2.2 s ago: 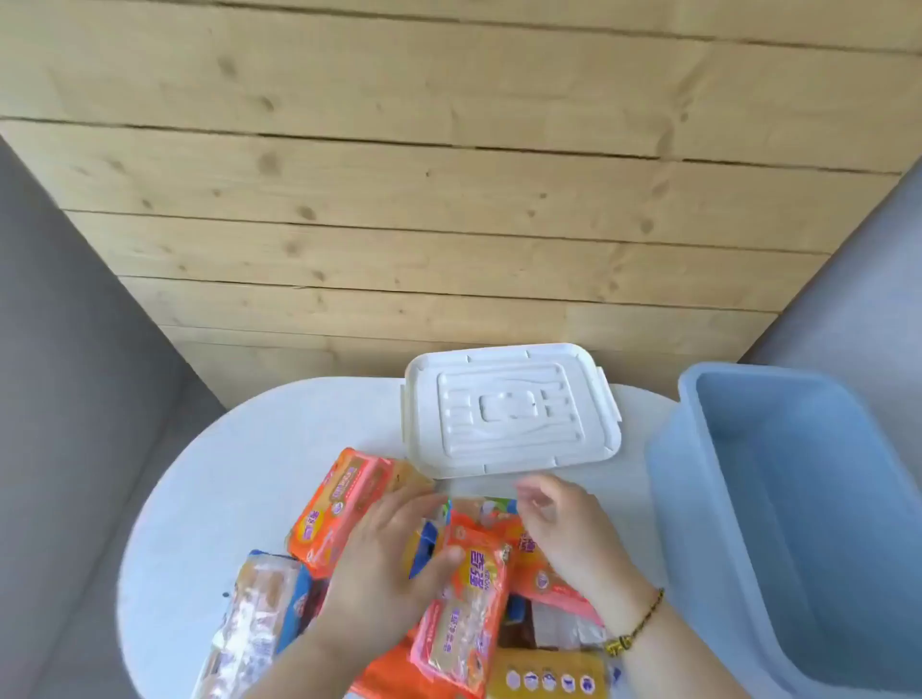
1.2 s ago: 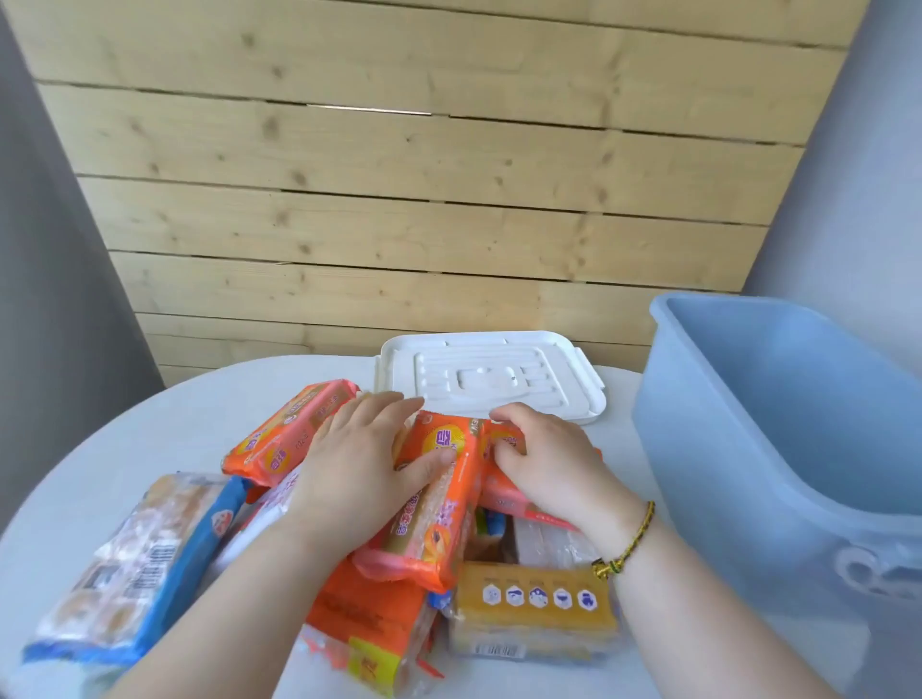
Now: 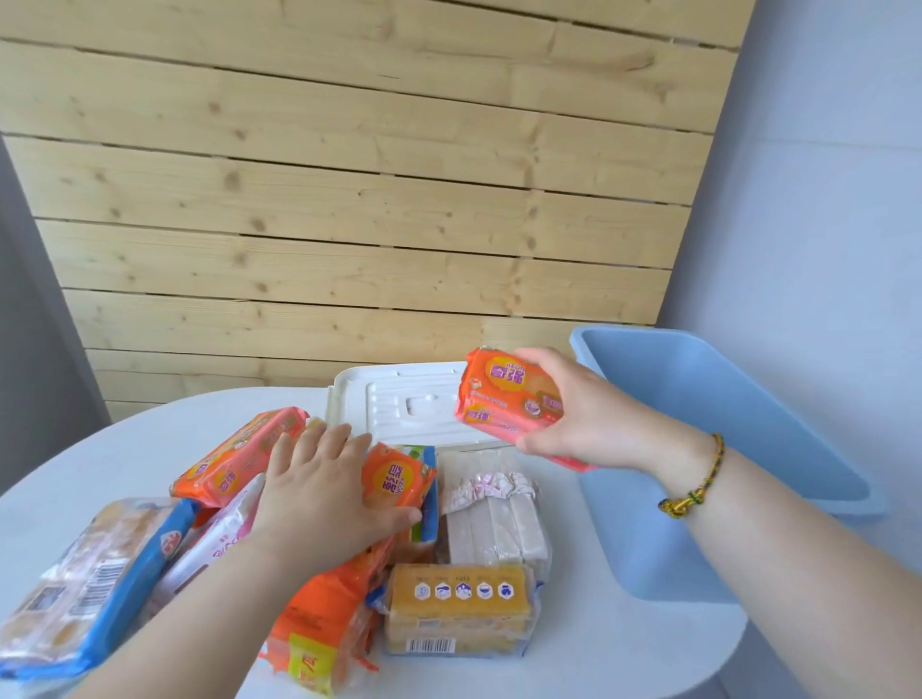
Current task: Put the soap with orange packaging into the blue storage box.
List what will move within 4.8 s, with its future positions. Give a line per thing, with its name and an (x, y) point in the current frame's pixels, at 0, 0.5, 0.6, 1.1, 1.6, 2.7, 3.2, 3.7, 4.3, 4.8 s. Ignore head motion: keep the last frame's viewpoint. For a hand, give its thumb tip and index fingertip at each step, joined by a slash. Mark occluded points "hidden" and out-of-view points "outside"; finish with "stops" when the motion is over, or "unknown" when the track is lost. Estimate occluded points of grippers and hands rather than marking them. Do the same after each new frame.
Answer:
orange soap bar: (519, 404) (554, 403) (582, 389) (686, 411) hidden hidden hidden (610, 431) stops
orange soap bar: (386, 497) (384, 518) (378, 509) (495, 384) (507, 381) (668, 414) (647, 462) (626, 484) (666, 436) (666, 436)
left hand: (439, 507)/(377, 420) (415, 502)/(376, 469) (419, 486)/(378, 451) (528, 394)/(509, 327) (530, 389)/(526, 332) (685, 425)/(696, 383) (670, 474)/(678, 427) (654, 487)/(678, 452) (529, 332)/(543, 342) (254, 537)/(255, 495)
right hand: (508, 440)/(498, 345) (543, 438)/(528, 344) (575, 425)/(558, 321) (695, 422)/(658, 381) (610, 441)/(608, 429) (743, 392)/(727, 362) (738, 401)/(729, 351) (738, 401)/(727, 351) (733, 362)/(727, 337) (401, 490)/(380, 478)

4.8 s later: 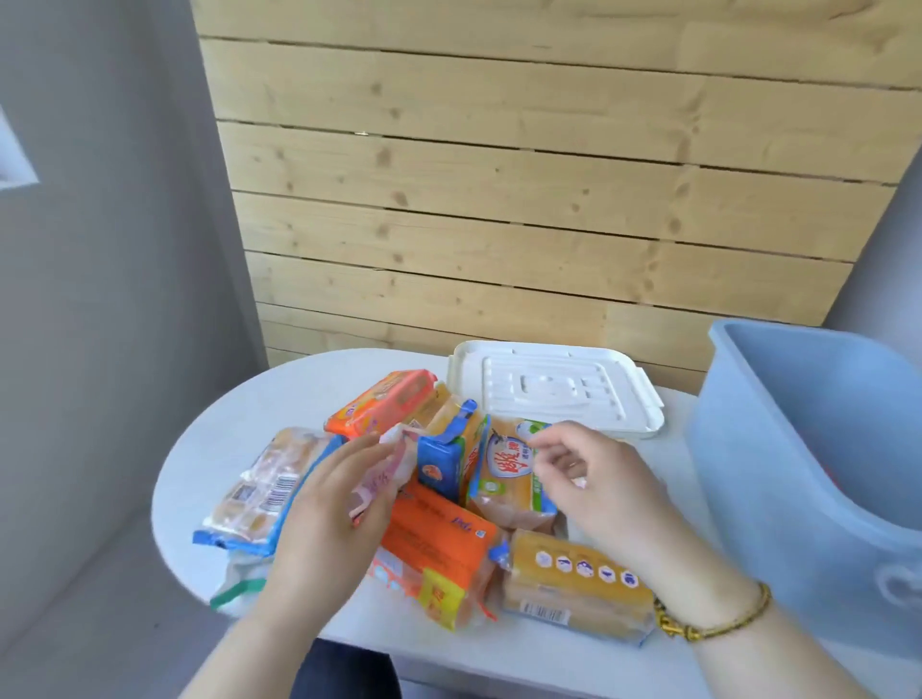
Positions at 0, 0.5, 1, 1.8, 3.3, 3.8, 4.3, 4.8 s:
orange soap bar: (380, 404) (380, 404) (385, 403) (440, 306) hidden hidden (806, 537) (844, 515)
left hand: (398, 478)/(398, 441) (341, 397)/(347, 387) (394, 415)/(367, 380) (473, 364)/(424, 267) (778, 400)/(812, 353) (769, 403)/(794, 359) (768, 399)/(795, 364) (690, 420)/(721, 421)
right hand: (531, 460)/(511, 445) (411, 453)/(414, 402) (416, 458)/(419, 405) (426, 327)/(435, 316) unknown

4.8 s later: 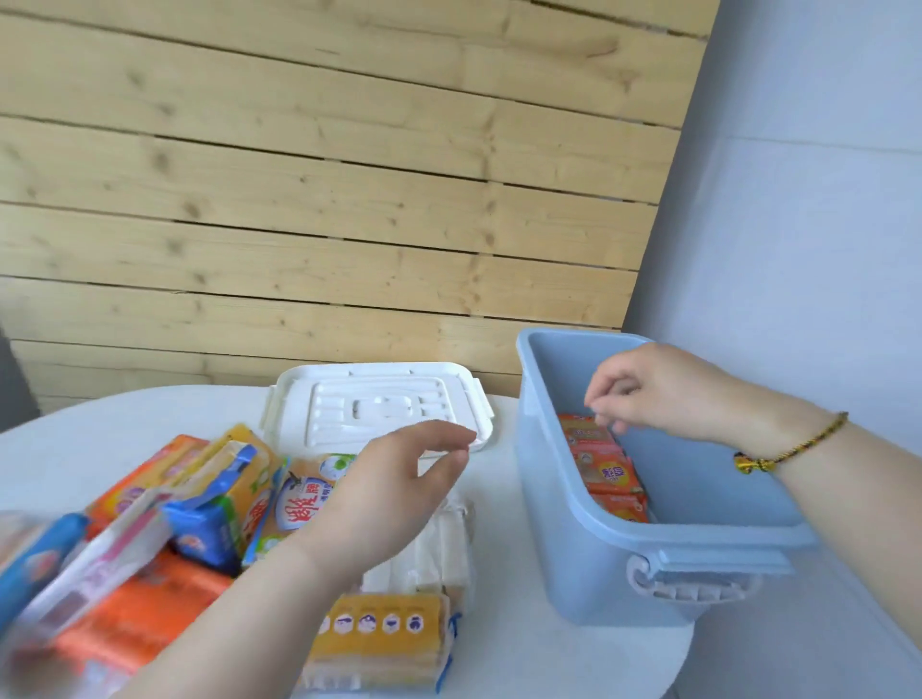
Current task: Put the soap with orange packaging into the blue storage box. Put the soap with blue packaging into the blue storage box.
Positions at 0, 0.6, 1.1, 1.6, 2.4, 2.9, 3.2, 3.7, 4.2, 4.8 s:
blue and yellow wrapped soap: (223, 497) (223, 497) (231, 479) (92, 433) (224, 399) (591, 325) (585, 407) (554, 419) (586, 417) (586, 417)
blue and clear wrapped soap: (29, 562) (29, 562) (29, 562) (29, 562) (17, 507) (332, 409) (402, 404) (438, 405) (475, 392) (619, 328)
left hand: (462, 442)/(486, 441) (171, 556)/(162, 463) (230, 473)/(197, 440) (43, 408)/(38, 399) outside (335, 436)/(310, 336) (423, 416)/(415, 330) (461, 421)/(456, 345) (489, 413)/(489, 328) (630, 357)/(625, 269)
right hand: (587, 403)/(590, 416) (283, 476)/(337, 435) (279, 478)/(330, 408) (55, 514)/(104, 335) (207, 445)/(209, 310) (586, 348)/(571, 264) (600, 427)/(564, 369) (561, 446)/(535, 387) (616, 469)/(610, 472) (690, 365)/(672, 339)

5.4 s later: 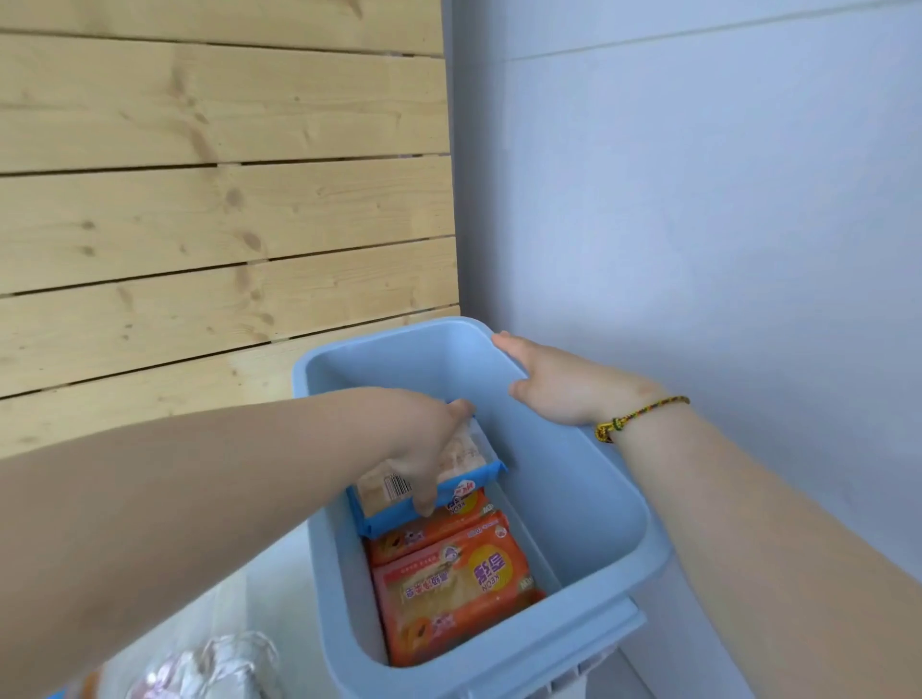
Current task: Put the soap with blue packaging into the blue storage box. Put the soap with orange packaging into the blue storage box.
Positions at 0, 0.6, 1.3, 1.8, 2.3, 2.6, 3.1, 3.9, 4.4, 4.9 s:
blue and clear wrapped soap: (425, 473) (439, 515) (388, 552) stops
orange soap bar: outside outside outside outside outside outside outside outside outside (406, 462)
left hand: (430, 506)/(472, 397) (439, 541)/(480, 442) outside outside unknown
right hand: (516, 379)/(489, 331) (530, 378)/(488, 329) (434, 382)/(396, 336) outside outside outside outside outside outside (404, 528)/(347, 420)

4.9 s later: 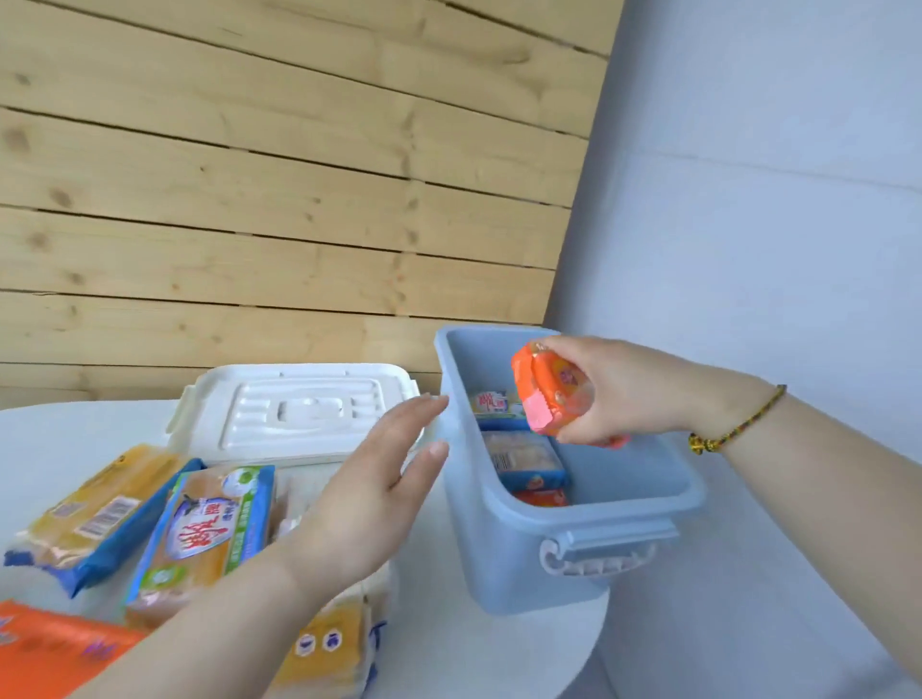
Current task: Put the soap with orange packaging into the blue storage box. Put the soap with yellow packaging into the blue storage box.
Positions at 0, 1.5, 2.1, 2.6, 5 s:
orange soap bar: (559, 392) (534, 492) (541, 482) stops
yellow wrapped soap: (320, 651) (320, 651) (320, 651) (283, 657) (568, 563)
left hand: (441, 421)/(452, 377) (494, 412)/(482, 367) (227, 563)/(188, 492) (195, 550)/(199, 491) (504, 420)/(542, 416)
right hand: (541, 434)/(513, 365) (547, 512)/(494, 436) (309, 530)/(304, 528) (260, 674)/(264, 597) (569, 475)/(566, 482)

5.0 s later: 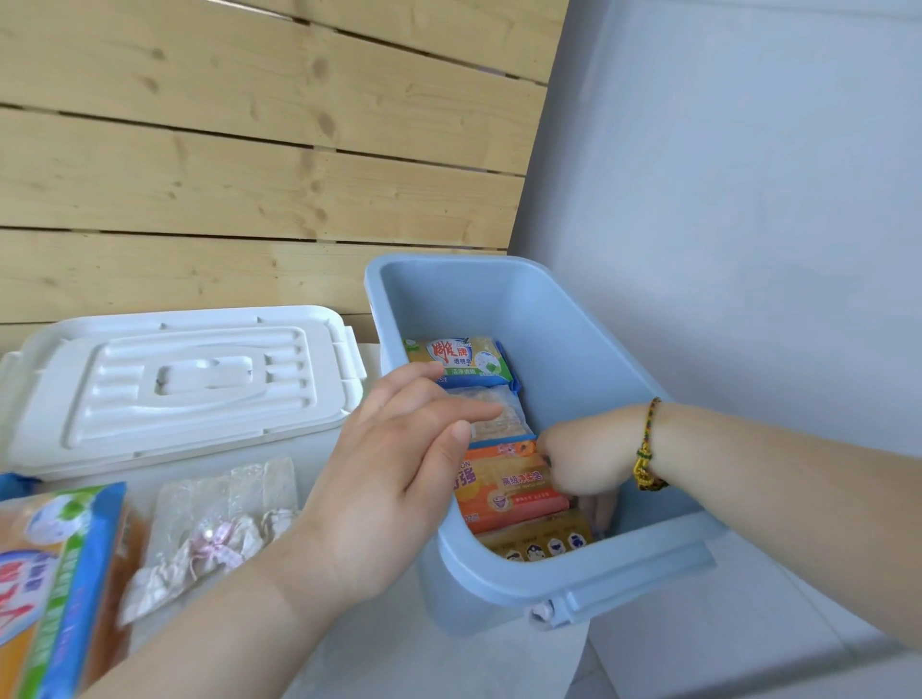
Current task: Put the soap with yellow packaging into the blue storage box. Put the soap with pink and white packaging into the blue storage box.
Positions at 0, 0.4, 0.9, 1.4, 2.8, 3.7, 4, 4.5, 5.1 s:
pink and white rose soap: outside outside outside outside outside (561, 351) (536, 357) (519, 383) (530, 389)
green and white soap: hidden hidden hidden hidden outside (444, 224) (485, 263) (481, 274) (488, 287)
left hand: (460, 422)/(518, 405) (428, 425)/(476, 422) unknown
right hand: (547, 455)/(540, 456) (545, 388)/(518, 406) outside outside outside (555, 333)/(579, 319) (556, 352)/(561, 320) (507, 390)/(513, 320) (541, 394)/(533, 374)

